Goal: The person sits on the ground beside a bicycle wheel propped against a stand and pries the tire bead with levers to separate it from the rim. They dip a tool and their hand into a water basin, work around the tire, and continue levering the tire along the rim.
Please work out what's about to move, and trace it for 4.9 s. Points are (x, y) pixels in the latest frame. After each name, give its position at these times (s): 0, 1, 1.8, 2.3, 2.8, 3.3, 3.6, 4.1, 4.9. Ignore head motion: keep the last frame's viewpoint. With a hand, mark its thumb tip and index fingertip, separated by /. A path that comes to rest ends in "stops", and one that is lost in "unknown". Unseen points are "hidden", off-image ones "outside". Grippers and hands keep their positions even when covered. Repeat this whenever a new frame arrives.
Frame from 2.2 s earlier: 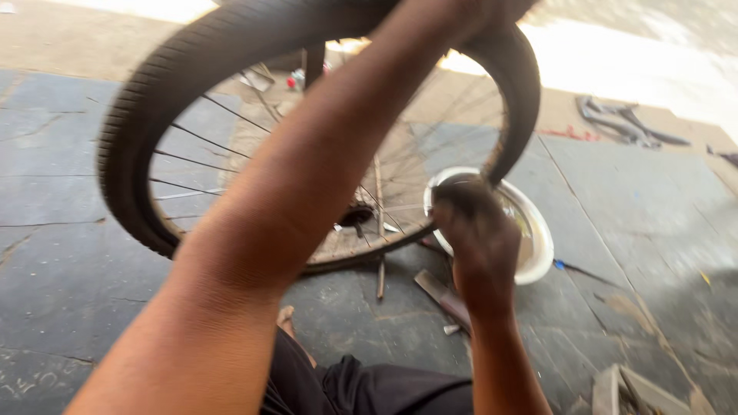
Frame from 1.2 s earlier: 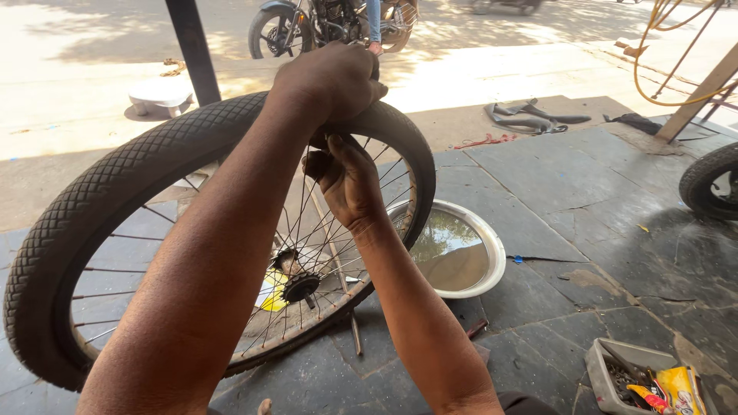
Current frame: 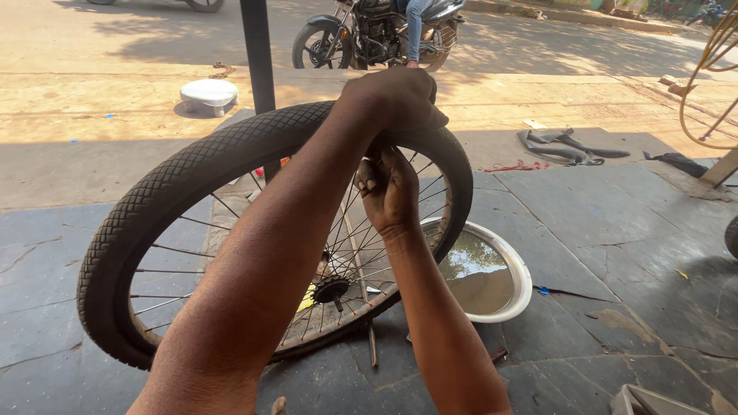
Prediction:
bicycle wheel with black tire: (283, 242) (278, 239) (270, 244) (263, 244) (263, 246) (262, 242) stops
left hand: (442, 122)/(424, 107) (442, 122)/(424, 106) (431, 129)/(414, 117) (419, 133)/(403, 121) (412, 133)/(395, 119) (410, 132)/(395, 119) (410, 133)/(392, 118) (407, 135)/(393, 118) (395, 139)/(381, 128)
right hand: (388, 147)/(372, 143) (389, 150)/(371, 142) (396, 144)/(368, 137) (375, 154)/(352, 148) (361, 159)/(347, 151) (362, 159)/(349, 150) (349, 158)/(338, 152) (349, 158)/(343, 154) (340, 162)/(330, 159)

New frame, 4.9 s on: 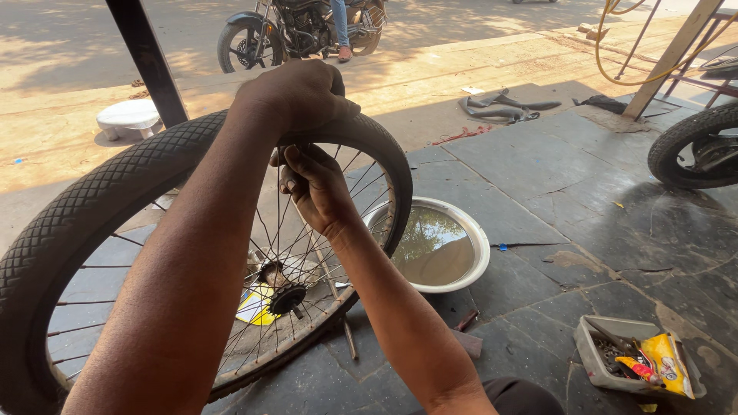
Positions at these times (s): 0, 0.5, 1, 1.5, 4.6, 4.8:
left hand: (354, 109)/(335, 100) (349, 109)/(331, 98) (349, 109)/(329, 99) (355, 105)/(334, 95) (239, 118)/(185, 116) (239, 125)/(182, 117)
right hand: (296, 147)/(283, 147) (298, 148)/(285, 144) (297, 154)/(289, 146) (299, 153)/(293, 141) (474, 300)/(471, 298) (466, 319)/(460, 308)

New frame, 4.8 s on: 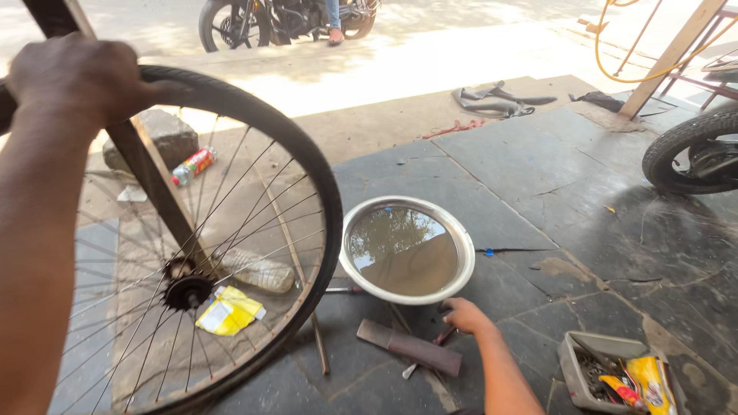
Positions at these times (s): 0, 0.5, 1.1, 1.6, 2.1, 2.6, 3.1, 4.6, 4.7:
bicycle wheel with black tire: (156, 254) (142, 252) (155, 248) (150, 264) (124, 288) (106, 296) (55, 325) (32, 351) (60, 328)
flat screwdriver with red-brown handle: (441, 338) (434, 348) (452, 284) (404, 278) (400, 257) (158, 195) hidden hidden (86, 287)
left hand: (181, 98)/(115, 87) (211, 101)/(144, 80) (222, 107)/(155, 89) (270, 114)/(213, 87) (176, 134)/(105, 112) (137, 154)/(72, 129) (125, 181)/(69, 151) (128, 161)/(57, 132) (151, 135)/(78, 110)
right hand: (437, 317)/(432, 304) (444, 349)/(445, 336) (464, 286)/(469, 288) (407, 267)/(406, 270) (403, 269)/(399, 266) (317, 171)/(323, 152) (305, 139)/(323, 120) (326, 207)/(342, 166) (288, 251)/(302, 206)

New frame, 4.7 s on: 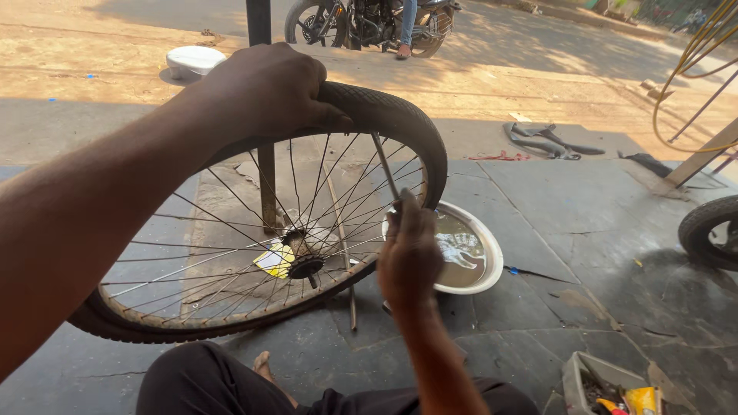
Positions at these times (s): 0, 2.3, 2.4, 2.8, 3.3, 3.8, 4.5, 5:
bicycle wheel with black tire: (271, 221) hidden (269, 192) (266, 199) (272, 204) (265, 206) (268, 216) (277, 225)
flat screwdriver with red-brown handle: (391, 184) hidden (398, 80) (384, 76) (405, 85) (409, 92) (452, 142) (506, 161)
metal tire lever with dark handle: (360, 263) (384, 288) (390, 288) (423, 268) (456, 249) (534, 99) (356, 96) (348, 146)
right hand: (389, 213)/(407, 186) (394, 295)/(396, 286) (394, 296)/(397, 288) (414, 273)/(418, 268) (459, 250)/(457, 251) (567, 138)/(565, 115) (392, 88)/(399, 83) (388, 155)/(391, 148)

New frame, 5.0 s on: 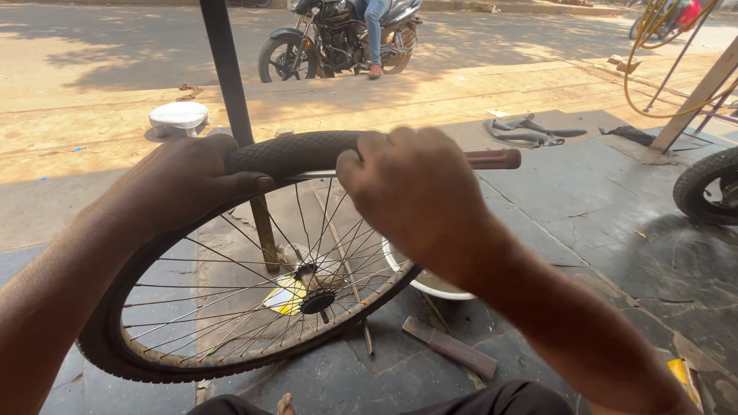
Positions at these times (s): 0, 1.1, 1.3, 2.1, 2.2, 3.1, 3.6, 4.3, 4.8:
bicycle wheel with black tire: (277, 259) (292, 247) (285, 240) (88, 406) (94, 406) (255, 248) (269, 233) (263, 226) (278, 235)
flat screwdriver with red-brown handle: (479, 160) (448, 121) (423, 109) hidden hidden (443, 123) (443, 123) (391, 144) (382, 236)
metal tire lever with dark handle: (329, 174) (314, 190) (312, 192) (321, 193) (314, 173) (330, 198) (340, 208) (324, 189) (309, 218)
left hand: (271, 185)/(233, 176) (285, 158)/(245, 161) (293, 149)/(247, 157) (306, 178)/(269, 136) (316, 194)/(282, 157) (347, 203)/(336, 210) (354, 215)/(342, 218) (335, 184)/(313, 183) (315, 205)/(316, 210)
right hand: (369, 174)/(370, 168) (324, 170)/(321, 164) (318, 222)/(322, 186) (318, 221)/(323, 199) (313, 218)/(319, 197) (349, 243)/(348, 222) (457, 92)/(452, 91) (392, 153)/(409, 160) (378, 248)/(375, 252)

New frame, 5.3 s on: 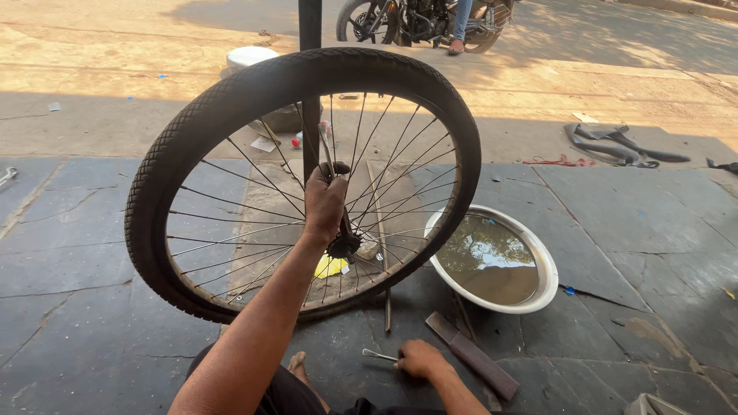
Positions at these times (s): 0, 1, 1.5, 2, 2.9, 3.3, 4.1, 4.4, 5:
bicycle wheel with black tire: (309, 194) (309, 194) (309, 194) (279, 218) (270, 197) (300, 205) (331, 222) stops
flat screwdriver with red-brown handle: (394, 359) (418, 391) stops
metal tire lever with dark handle: (333, 179) (302, 212) (302, 216) (296, 232) (502, 292) (532, 233) (585, 213) (540, 199) (511, 196)
left hand: (343, 180)/(346, 170) (301, 203)/(303, 175) (296, 216)/(288, 202) (170, 152)/(154, 147) (229, 106)/(198, 103) (288, 108)/(251, 82) (421, 158)/(375, 111) (428, 161)/(381, 112) (429, 167)/(379, 125)
right hand: (392, 366)/(399, 360) (308, 269)/(332, 255) (304, 257)/(317, 243) (299, 270)/(313, 249) (510, 294)/(511, 291) (532, 243)/(531, 258) (600, 246)/(617, 230) (568, 238)/(580, 225) (535, 221)/(542, 217)

